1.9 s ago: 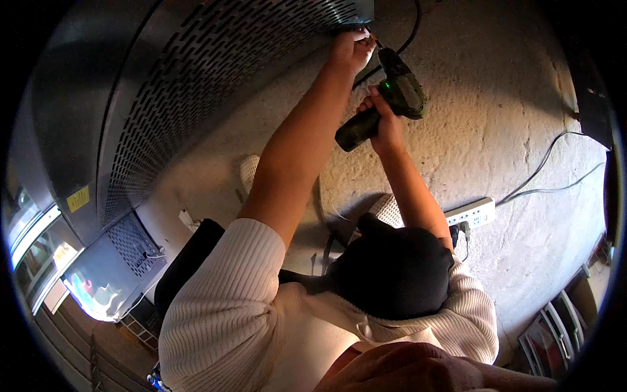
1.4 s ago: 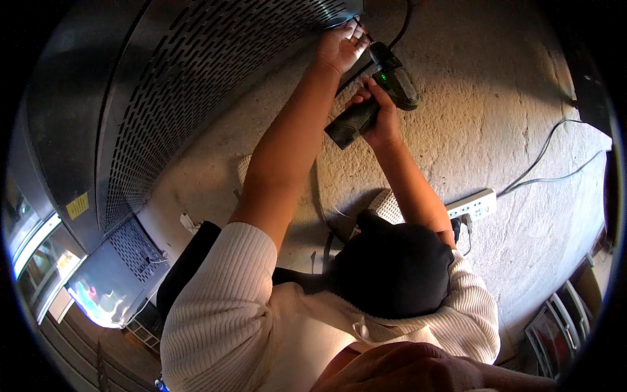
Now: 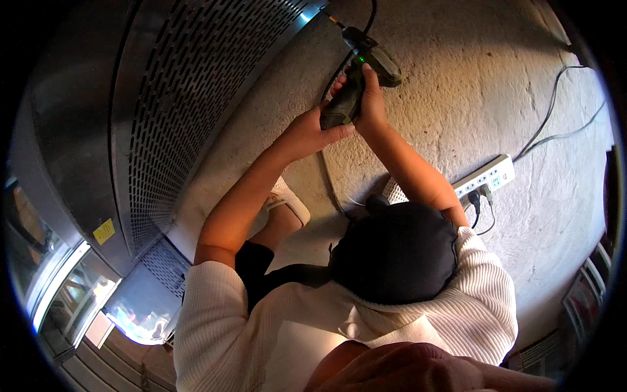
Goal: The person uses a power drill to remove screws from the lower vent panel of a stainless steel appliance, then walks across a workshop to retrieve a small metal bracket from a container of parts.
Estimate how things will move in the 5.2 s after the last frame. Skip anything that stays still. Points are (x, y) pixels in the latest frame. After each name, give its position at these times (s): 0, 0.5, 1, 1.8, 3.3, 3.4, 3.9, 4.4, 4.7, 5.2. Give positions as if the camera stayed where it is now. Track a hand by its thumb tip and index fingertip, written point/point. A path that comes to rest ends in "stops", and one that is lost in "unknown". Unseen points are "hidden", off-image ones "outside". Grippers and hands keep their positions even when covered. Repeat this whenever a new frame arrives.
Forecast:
green cordless drill: (359, 73) (355, 75) (357, 74) (356, 79) (379, 78) (402, 82) (396, 81) (414, 95) (429, 113) (443, 124)
left hand: (352, 130)/(339, 108) (340, 128)/(328, 108) (339, 121)/(327, 103) (315, 31)/(310, 20) (311, 24)/(313, 20) (308, 24)/(310, 20) (325, 12)/(321, 2) (323, 13)/(320, 4) (329, 15)/(321, 5) (341, 14)/(336, 5)
right hand: (365, 65)/(348, 70) (346, 66)/(344, 69) (352, 66)/(348, 69) (354, 64)/(351, 68) (367, 72)/(365, 77) (382, 84)/(384, 79) (378, 84)/(380, 78) (392, 100)/(393, 95) (407, 122)/(408, 115) (417, 141)/(423, 119)

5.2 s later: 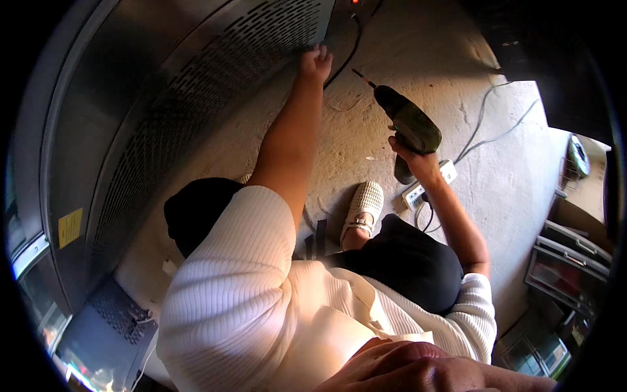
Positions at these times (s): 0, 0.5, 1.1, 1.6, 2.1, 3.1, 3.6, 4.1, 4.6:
green cordless drill: (409, 127) (371, 75) (474, 179) (471, 182) (472, 176) (471, 185) (471, 185) (469, 187) (432, 134)
left hand: (319, 51)/(313, 43) (322, 46)/(330, 46) (321, 43)/(324, 42) (318, 47)/(319, 45) (311, 50)/(317, 43) (314, 44)/(314, 41) (315, 45)/(316, 41) (311, 45)/(317, 40) (312, 47)/(319, 47)
right hand: (391, 141)/(393, 126) (352, 77)/(355, 75) (453, 173)/(450, 166) (442, 182)/(441, 172) (446, 176)/(443, 165) (447, 179)/(442, 169) (446, 178)/(441, 168) (443, 180)/(441, 170) (403, 132)/(405, 128)

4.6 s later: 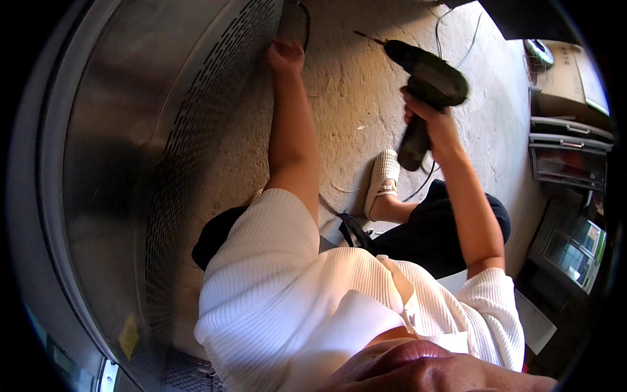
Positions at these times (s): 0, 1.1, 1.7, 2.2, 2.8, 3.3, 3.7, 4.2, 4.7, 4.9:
green cordless drill: (429, 90) (320, 86) stops
left hand: (270, 45)/(278, 43) (264, 46)/(270, 45) (263, 47)/(271, 44) (262, 46)/(271, 44) (262, 45)/(270, 44) (261, 46)/(267, 45) (264, 51)/(263, 45) stops
right hand: (405, 97)/(403, 92) (308, 84)/(302, 85) stops

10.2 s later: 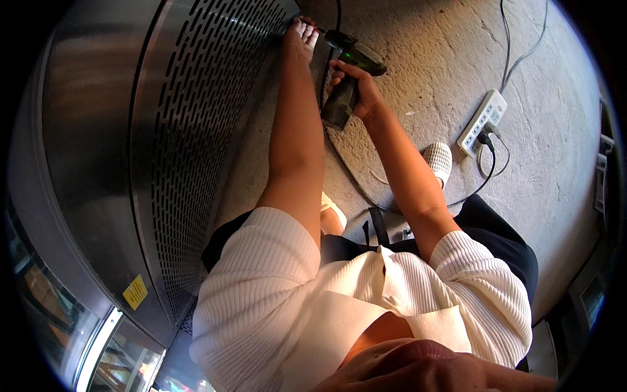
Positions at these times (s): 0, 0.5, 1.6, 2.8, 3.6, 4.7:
green cordless drill: (350, 70) (350, 72) (353, 74) (397, 77) (575, 173) (555, 322)
left hand: (294, 19)/(301, 19) (296, 20)/(301, 19) (298, 21)/(304, 20) (301, 16)/(305, 17) (368, 7)/(371, 5) outside
right hand: (341, 64)/(335, 64) (342, 65)/(339, 67) (343, 66)/(340, 68) (392, 65)/(384, 66) (588, 145)/(579, 136) (563, 311)/(559, 305)

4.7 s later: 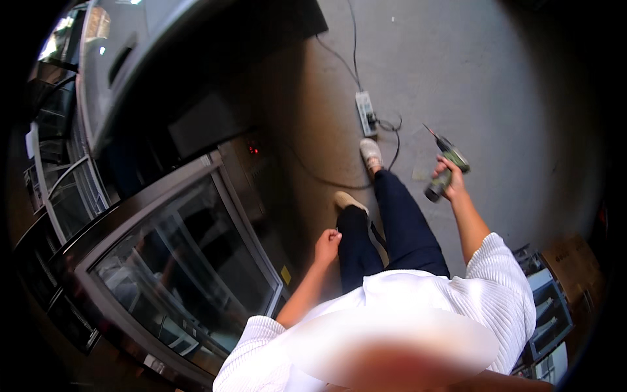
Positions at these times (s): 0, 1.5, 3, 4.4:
green cordless drill: (447, 169) (562, 100) hidden hidden
right hand: (441, 161)/(438, 160) (556, 105)/(555, 107) unknown

